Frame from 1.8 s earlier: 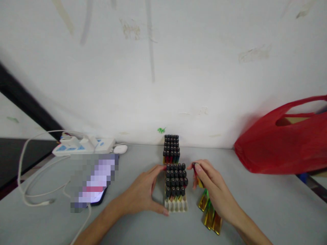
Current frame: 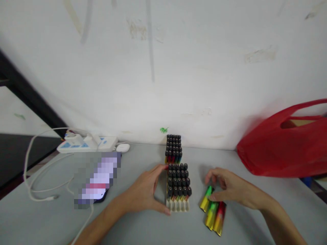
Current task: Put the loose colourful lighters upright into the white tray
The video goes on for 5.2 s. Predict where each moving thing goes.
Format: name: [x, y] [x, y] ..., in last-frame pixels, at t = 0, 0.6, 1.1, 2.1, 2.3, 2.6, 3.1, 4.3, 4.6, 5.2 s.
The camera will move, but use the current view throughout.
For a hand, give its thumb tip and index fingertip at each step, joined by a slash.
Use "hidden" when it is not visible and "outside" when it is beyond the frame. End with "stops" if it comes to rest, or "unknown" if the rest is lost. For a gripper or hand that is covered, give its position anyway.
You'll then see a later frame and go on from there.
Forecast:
green and gold lighter: [206, 198] [199, 186] [198, 174] [205, 176] [207, 176] [202, 179] [200, 181] [201, 181] [202, 178] [197, 177]
right hand: [208, 194]/[206, 183] [199, 190]/[200, 182] [197, 174]/[199, 175] [198, 162]/[199, 182] [198, 162]/[209, 183] [196, 167]/[205, 186] [195, 168]/[201, 186] [196, 167]/[202, 187] [196, 163]/[200, 185] [195, 176]/[189, 175]

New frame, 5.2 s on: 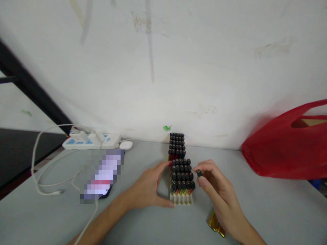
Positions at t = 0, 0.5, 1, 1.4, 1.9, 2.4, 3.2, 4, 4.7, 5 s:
green and gold lighter: [201, 177] [185, 204] [179, 203] [178, 201] [175, 197] stops
green and gold lighter: [213, 220] [213, 220] [213, 220] [213, 220] [213, 220] [213, 220] [204, 191] [209, 181] [205, 180] [204, 179]
right hand: [199, 176]/[193, 174] [181, 213]/[185, 199] [174, 211]/[178, 201] [175, 208]/[178, 199] [179, 201]/[175, 194] [213, 194]/[212, 184] [204, 198]/[208, 195] [202, 162]/[200, 179] [200, 163]/[201, 181] [202, 162]/[200, 175]

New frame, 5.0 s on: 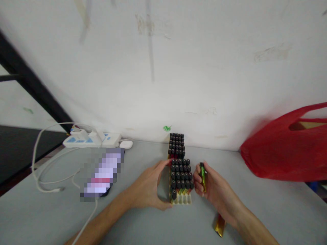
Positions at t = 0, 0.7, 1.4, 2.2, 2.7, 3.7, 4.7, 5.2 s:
green and gold lighter: [203, 177] [204, 178] [202, 179] [202, 180] [202, 180] [203, 180] [185, 195] [182, 194]
right hand: [201, 162]/[199, 175] [199, 168]/[207, 188] [198, 167]/[203, 188] [199, 167]/[202, 190] [200, 166]/[199, 189] [199, 167]/[201, 186] [185, 200]/[183, 195] [182, 199]/[178, 192]

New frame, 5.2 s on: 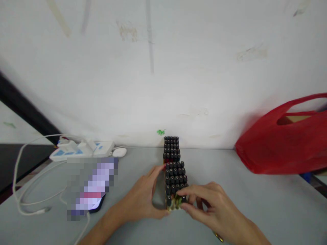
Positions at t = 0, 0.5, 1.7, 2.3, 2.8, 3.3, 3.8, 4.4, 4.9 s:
red and gold lighter: [219, 236] [219, 236] [221, 222] [198, 189] [200, 187] [204, 182] [201, 184] [199, 185] [198, 187]
right hand: [179, 207]/[175, 199] [179, 205]/[174, 199] [229, 227]/[221, 207] [197, 183]/[202, 188] [194, 170]/[193, 184] [198, 167]/[206, 191] [194, 170]/[202, 191] [192, 170]/[200, 193] [192, 172]/[198, 193]

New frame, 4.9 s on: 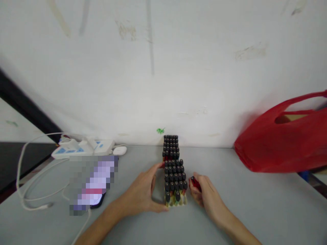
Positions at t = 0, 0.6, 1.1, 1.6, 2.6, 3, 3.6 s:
red and gold lighter: [196, 184] [198, 181] [186, 206] [176, 205] [175, 204] [174, 200] [172, 198]
right hand: [191, 170]/[196, 190] [196, 167]/[189, 176] [181, 204]/[180, 202] [179, 201]/[177, 191] [169, 218]/[176, 204] [170, 206]/[174, 197] [177, 199]/[178, 183]

